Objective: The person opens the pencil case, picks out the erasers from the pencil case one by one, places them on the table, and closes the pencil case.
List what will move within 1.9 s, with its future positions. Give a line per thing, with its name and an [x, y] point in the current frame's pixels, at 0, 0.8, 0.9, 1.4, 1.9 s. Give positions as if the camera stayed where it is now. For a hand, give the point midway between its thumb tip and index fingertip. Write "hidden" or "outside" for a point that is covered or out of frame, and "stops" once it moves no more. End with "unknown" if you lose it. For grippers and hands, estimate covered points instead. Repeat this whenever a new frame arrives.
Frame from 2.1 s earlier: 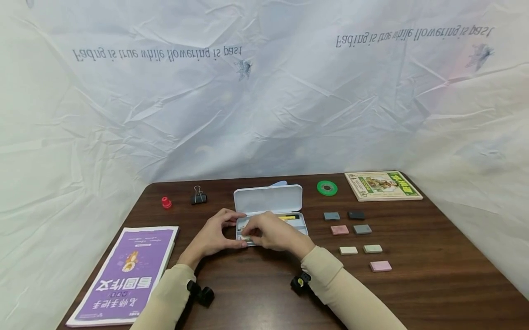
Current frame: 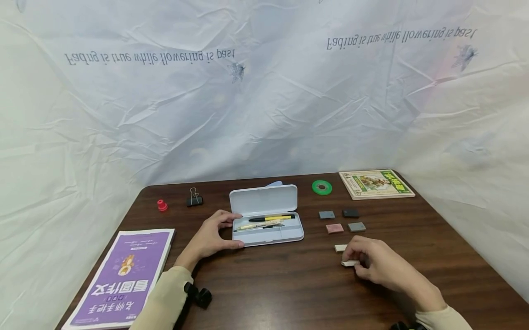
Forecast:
right hand: [352, 267] [342, 245] [336, 232] [298, 190] [288, 193]

